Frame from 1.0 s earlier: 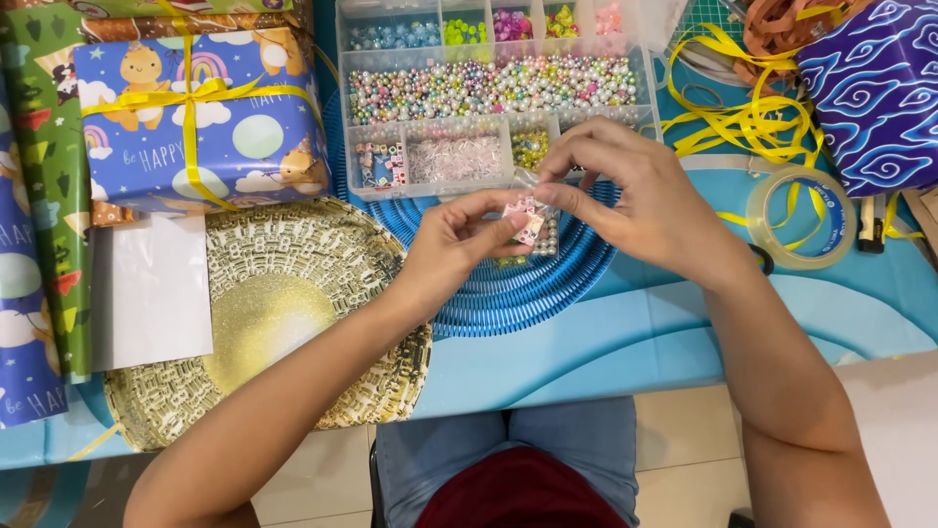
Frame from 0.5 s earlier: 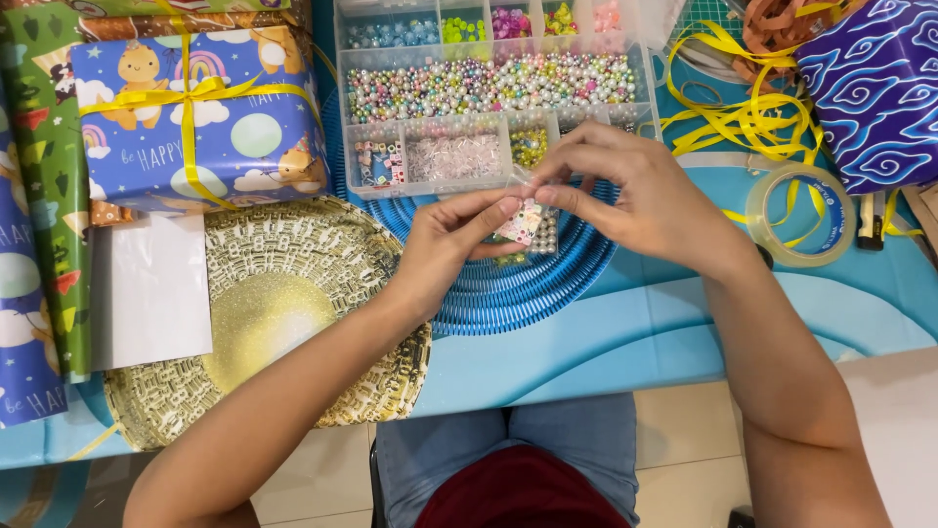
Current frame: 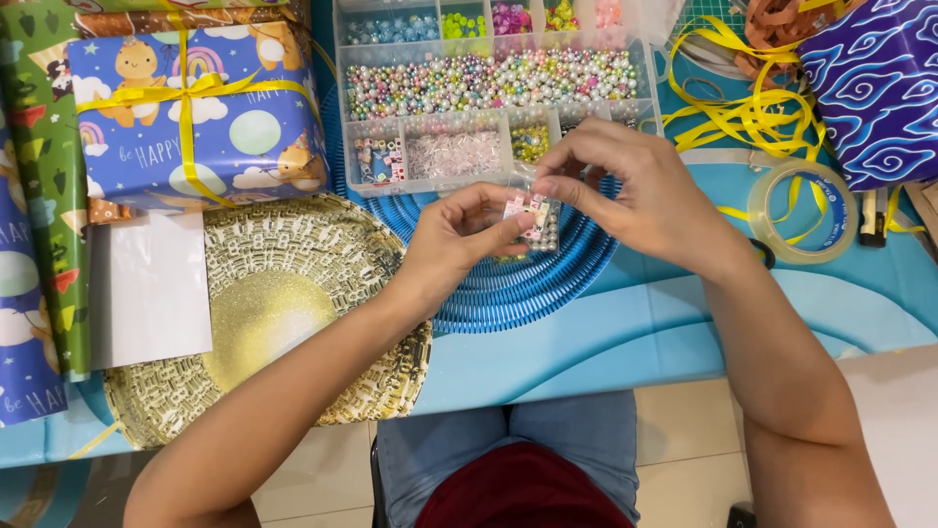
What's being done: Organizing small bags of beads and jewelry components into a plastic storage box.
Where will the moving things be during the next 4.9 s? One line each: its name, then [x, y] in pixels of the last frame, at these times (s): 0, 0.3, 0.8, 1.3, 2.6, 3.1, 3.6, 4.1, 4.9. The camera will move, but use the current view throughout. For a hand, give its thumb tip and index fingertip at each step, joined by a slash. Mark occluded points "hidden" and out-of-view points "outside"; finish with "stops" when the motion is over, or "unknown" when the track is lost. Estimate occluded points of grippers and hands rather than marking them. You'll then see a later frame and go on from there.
right hand: [539, 179]/[536, 177] [540, 186]/[532, 178] [539, 198]/[545, 192] [544, 188]/[536, 191] [385, 171]/[380, 164] [446, 136]/[457, 129] [551, 174]/[549, 167] [553, 170]/[550, 165] [542, 201]/[546, 185]

